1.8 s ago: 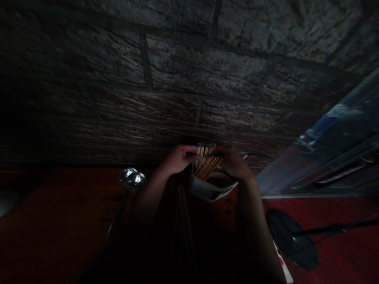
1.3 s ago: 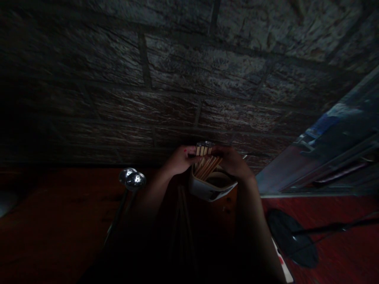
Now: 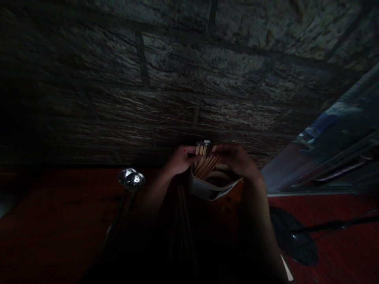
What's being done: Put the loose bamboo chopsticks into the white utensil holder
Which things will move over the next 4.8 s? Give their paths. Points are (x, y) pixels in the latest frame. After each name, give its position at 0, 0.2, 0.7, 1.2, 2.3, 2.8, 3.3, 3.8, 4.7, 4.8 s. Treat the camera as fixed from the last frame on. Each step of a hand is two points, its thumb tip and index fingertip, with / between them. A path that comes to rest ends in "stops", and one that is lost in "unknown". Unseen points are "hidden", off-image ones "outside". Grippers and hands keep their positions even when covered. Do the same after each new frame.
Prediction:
left hand: (205, 157)/(208, 153) (204, 157)/(207, 153) (204, 157)/(207, 153) (204, 158)/(207, 154) (200, 159)/(205, 153) (198, 156)/(202, 153) (200, 156)/(204, 153) (201, 156)/(205, 152) stops
right hand: (212, 156)/(210, 154) (211, 156)/(209, 154) (219, 146)/(218, 144) (209, 157)/(206, 154) (208, 160)/(205, 155) (209, 160)/(205, 156) (207, 161)/(203, 157) stops

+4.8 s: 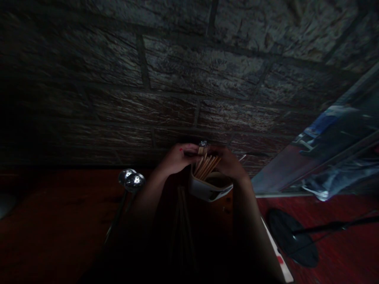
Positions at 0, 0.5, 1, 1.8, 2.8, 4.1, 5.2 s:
right hand: (205, 160)/(202, 158) (206, 161)/(202, 158) (211, 160)/(212, 151) (222, 147)/(221, 146) (209, 156)/(208, 153) (207, 159)/(203, 156) (204, 158)/(202, 153)

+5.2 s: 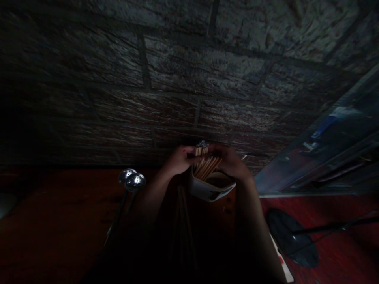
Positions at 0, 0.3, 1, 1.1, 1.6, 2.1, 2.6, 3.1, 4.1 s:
left hand: (204, 158)/(206, 154) (203, 159)/(206, 154) (202, 159)/(205, 154) (203, 160)/(205, 155) (202, 165)/(207, 158) (198, 165)/(205, 157) (199, 157)/(204, 156) (200, 156)/(203, 154) (198, 161)/(204, 154)

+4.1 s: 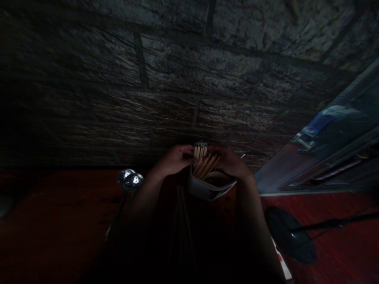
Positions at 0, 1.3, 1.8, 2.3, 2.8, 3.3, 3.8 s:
left hand: (197, 161)/(203, 153) (196, 161)/(199, 151) (178, 178)/(182, 178) (179, 226)/(183, 226) (173, 213)/(174, 208) (172, 209)/(173, 205) (174, 212)/(174, 206)
right hand: (205, 164)/(201, 154) (209, 160)/(206, 151) (197, 206)/(196, 205) (181, 211)/(179, 208) (173, 225)/(174, 218) (177, 220)/(173, 210) (177, 216)/(179, 210)

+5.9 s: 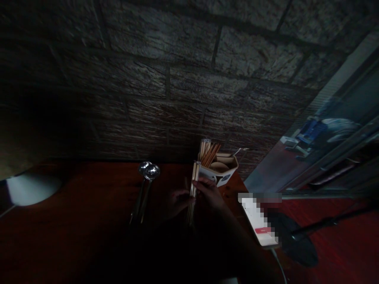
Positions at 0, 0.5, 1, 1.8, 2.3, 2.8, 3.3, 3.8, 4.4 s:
small bunch of wrapped bamboo chopsticks: (193, 192) (192, 191) (193, 194) (254, 152) (230, 136) (221, 142) (215, 146) stops
left hand: (194, 198)/(195, 198) (192, 197)/(195, 198) (193, 197)/(196, 200) (185, 159)/(188, 160) (194, 126)/(192, 122) (211, 137)/(204, 126) (211, 147)/(209, 134) stops
right hand: (194, 183)/(193, 183) (193, 183)/(193, 184) (193, 185)/(193, 186) (260, 146)/(260, 151) (233, 132)/(234, 138) (219, 143)/(217, 145) (215, 149)/(213, 152) (215, 147)/(214, 151) (214, 146)/(215, 151)

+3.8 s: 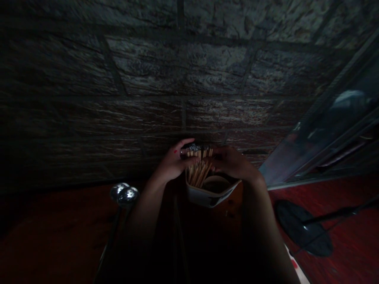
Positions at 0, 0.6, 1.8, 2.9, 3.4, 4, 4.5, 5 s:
right hand: (206, 160)/(206, 165) (205, 158)/(207, 164) (211, 148)/(211, 152) (205, 159)/(203, 160) (204, 160)/(204, 161) (207, 161)/(205, 163) (206, 161)/(205, 160) (209, 163)/(206, 162)

